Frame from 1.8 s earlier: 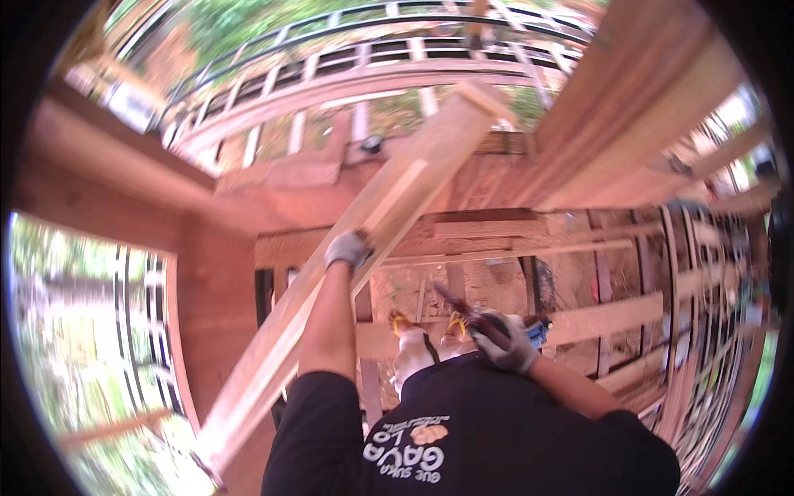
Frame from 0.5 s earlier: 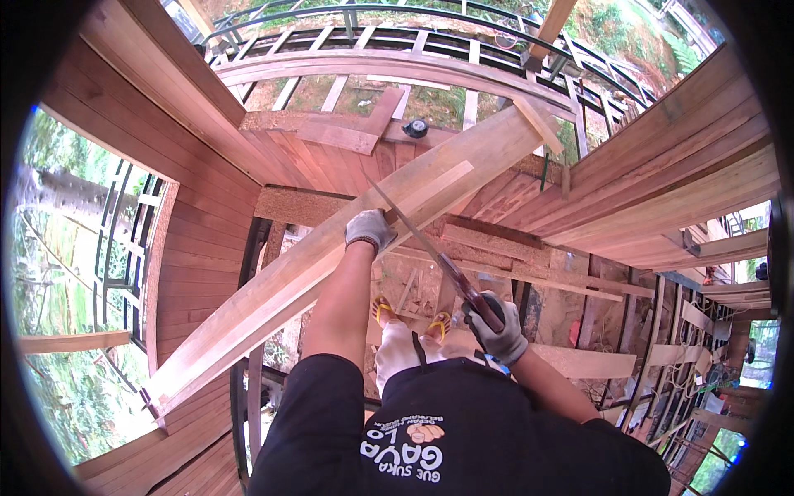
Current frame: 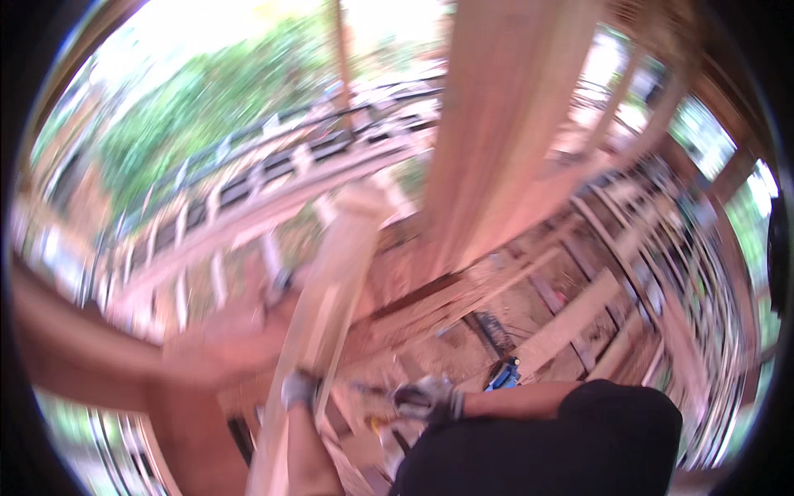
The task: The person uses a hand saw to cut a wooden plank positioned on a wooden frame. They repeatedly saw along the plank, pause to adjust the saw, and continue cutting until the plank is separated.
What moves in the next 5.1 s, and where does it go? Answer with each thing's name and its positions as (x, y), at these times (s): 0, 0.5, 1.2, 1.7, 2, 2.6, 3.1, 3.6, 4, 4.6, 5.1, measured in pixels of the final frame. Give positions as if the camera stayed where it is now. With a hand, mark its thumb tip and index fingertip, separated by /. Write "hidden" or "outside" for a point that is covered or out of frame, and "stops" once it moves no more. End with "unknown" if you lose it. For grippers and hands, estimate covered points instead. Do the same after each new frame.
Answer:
hand saw with brown handle: (376, 391) (351, 384) (354, 384) (360, 390) (365, 385) (360, 377) (353, 379) (371, 386) (364, 387) (366, 377) (398, 356)
long thin wooden strip: (301, 415) (291, 379) (290, 375) (289, 423) (293, 433) (291, 432) (291, 435) (296, 430) (291, 429) (285, 431) (302, 442)
left hand: (326, 370)/(314, 376) (315, 367)/(305, 363) (313, 367)/(303, 361) (318, 374)/(305, 371) (324, 372)/(310, 372) (327, 370)/(313, 368) (325, 370)/(310, 369) (322, 372)/(309, 373) (324, 372)/(308, 372) (322, 367)/(316, 364) (350, 360)/(346, 354)
right hand: (405, 410)/(402, 398) (389, 417)/(387, 405) (392, 414)/(391, 403) (396, 418)/(392, 408) (428, 417)/(420, 407) (427, 408)/(418, 401) (419, 407)/(412, 403) (424, 414)/(417, 406) (408, 415)/(405, 406) (425, 395)/(419, 390) (453, 363)/(447, 359)

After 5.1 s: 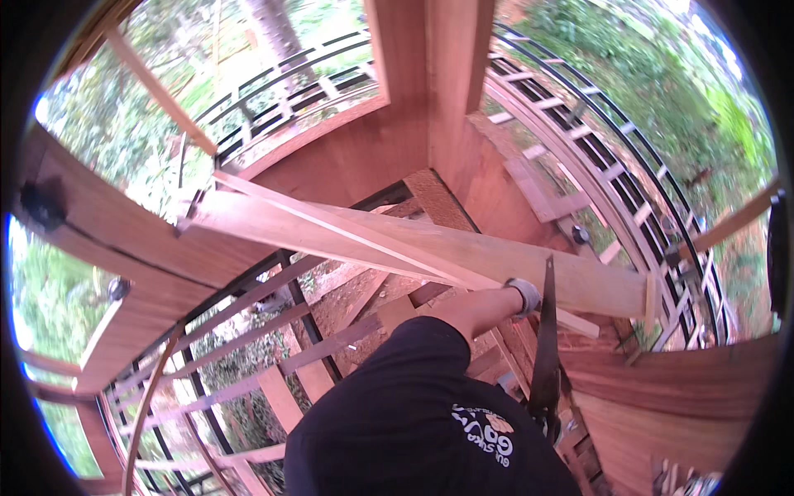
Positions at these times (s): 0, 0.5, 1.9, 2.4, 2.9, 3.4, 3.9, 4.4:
hand saw with brown handle: (546, 353) (542, 348) (529, 355) (502, 335) (538, 320) (537, 320) (527, 326) (523, 324)
long thin wooden strip: (428, 268) (475, 256) (488, 238) (488, 228) (484, 233) (493, 239) (501, 248) (505, 250)
left hand: (529, 308)/(530, 302) (526, 303)/(527, 298) (520, 290)/(525, 282) (531, 288)/(536, 274) (545, 278)/(540, 272) (546, 278)/(540, 272) (544, 273)/(539, 267) (541, 271)/(536, 266)
right hand: (543, 404)/(547, 397) (512, 420)/(518, 412) (471, 372)/(473, 375) (476, 357)/(487, 358) (494, 356)/(500, 357) (500, 360)/(506, 360) (489, 373)/(490, 371) (478, 369)/(494, 366)

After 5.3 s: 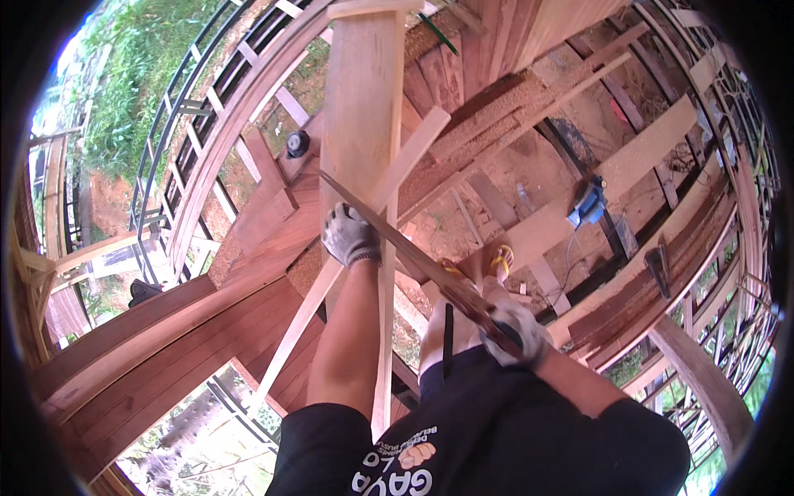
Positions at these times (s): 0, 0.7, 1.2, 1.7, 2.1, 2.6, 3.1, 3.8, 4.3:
hand saw with brown handle: (417, 258) (438, 280) (418, 257) (407, 248) (410, 253) (436, 273) (419, 256) (485, 290) (424, 232)
right hand: (483, 339)/(486, 333) (498, 354)/(497, 336) (483, 337)/(486, 323) (481, 330)/(480, 314) (484, 332)/(483, 316) (502, 353)/(503, 342) (493, 331)/(489, 322) (512, 333)/(508, 321) (494, 307)/(492, 299)

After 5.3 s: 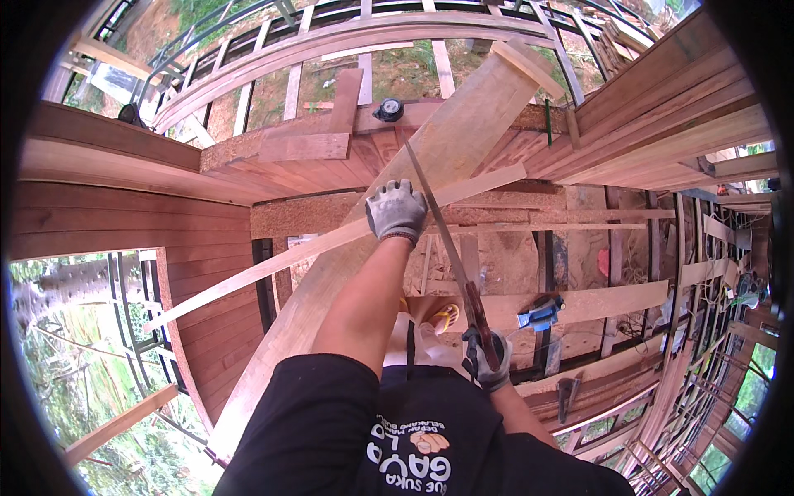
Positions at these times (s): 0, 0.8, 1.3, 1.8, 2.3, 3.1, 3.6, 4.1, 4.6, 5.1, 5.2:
hand saw with brown handle: (450, 248) (460, 245) (462, 242) (462, 249) (460, 256) (462, 246) (461, 248) (461, 247) (475, 215) (508, 180) (518, 171)
long thin wooden strip: (339, 236) (336, 234) (336, 232) (336, 233) (349, 230) (338, 231) (327, 237) stops
left hand: (414, 192)/(404, 191) (418, 195)/(410, 192) (418, 196)/(410, 192) (418, 198)/(410, 195) (419, 206)/(410, 202) (418, 197)/(411, 196) (427, 201)/(421, 197) (428, 199)/(422, 197) (427, 196)/(423, 194) stops
right hand: (472, 342)/(473, 335) (490, 360)/(491, 340) (493, 358)/(494, 342) (499, 351)/(496, 347) (494, 367)/(501, 347) (503, 342)/(505, 328) (497, 330)/(508, 308) (494, 331)/(505, 310) (527, 320)/(529, 302) (555, 330)/(542, 321) (562, 334)/(547, 330)

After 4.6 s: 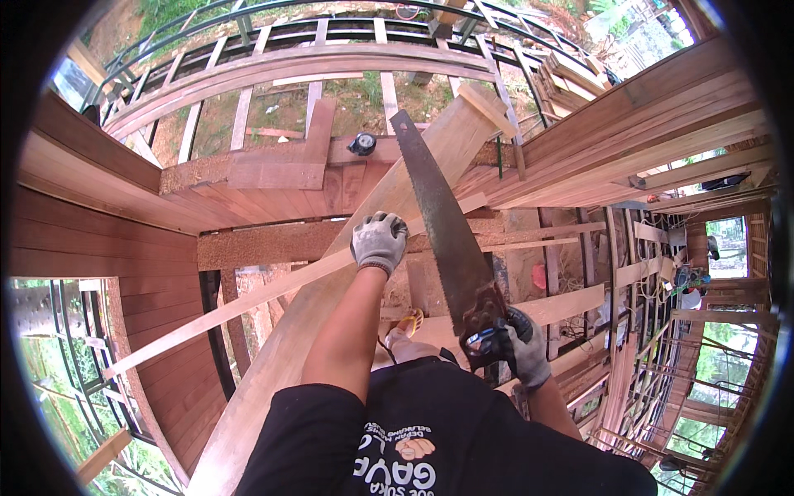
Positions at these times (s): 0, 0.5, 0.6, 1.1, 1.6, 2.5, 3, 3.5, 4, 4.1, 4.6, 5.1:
hand saw with brown handle: (452, 242) (492, 213) (501, 206) (528, 205) (566, 211) (609, 226) (637, 245) (632, 276) (632, 274) (629, 272) (612, 288) (584, 300)
long thin wooden strip: (318, 269) (318, 269) (319, 270) (325, 270) (287, 291) outside stops
left hand: (401, 226)/(397, 224) (399, 224)/(394, 221) (398, 224)/(393, 221) (403, 221)/(395, 220) (414, 233)/(399, 220) (587, 241)/(599, 216) (623, 287)/(635, 235) (644, 329)/(685, 299) (653, 351)/(697, 329) (651, 349)/(695, 330) (635, 335)/(682, 325) (660, 304)/(707, 287)
right hand: (505, 325)/(503, 310) (538, 325)/(525, 321) (544, 327)/(530, 327) (559, 347)/(541, 336) (560, 342)/(557, 319) (572, 350)/(561, 338) (581, 367)/(570, 351) (587, 365)/(538, 339) (556, 367)/(519, 344) (553, 366)/(517, 345) (540, 365)/(511, 345) (519, 372)/(496, 355)

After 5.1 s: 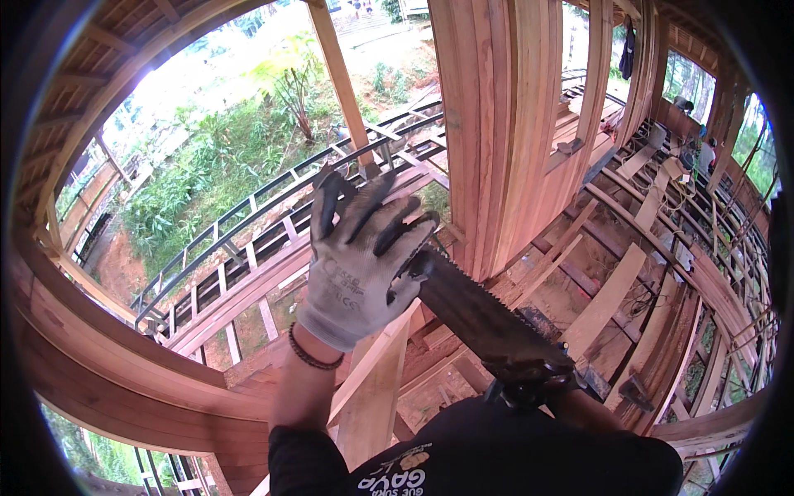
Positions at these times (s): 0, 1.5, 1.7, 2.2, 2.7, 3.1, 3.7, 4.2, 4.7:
hand saw with brown handle: (453, 298) (467, 369) (457, 369) (430, 382) (379, 456) (373, 482) (369, 489) outside (359, 495)
metal file with wooden handle: (454, 229) (454, 229) (454, 229) (451, 233) (405, 309) (379, 477) outside outside outside
left hand: (412, 268)/(424, 226) (431, 426)/(424, 425) (431, 420)/(424, 421) (423, 443)/(415, 439) outside outside outside outside outside
right hand: (507, 377)/(488, 377) (453, 238)/(459, 228) (452, 239)/(455, 226) (460, 235)/(460, 222) (433, 313)/(419, 305) (396, 460)/(372, 460) (377, 488)/outside outside (372, 494)/outside

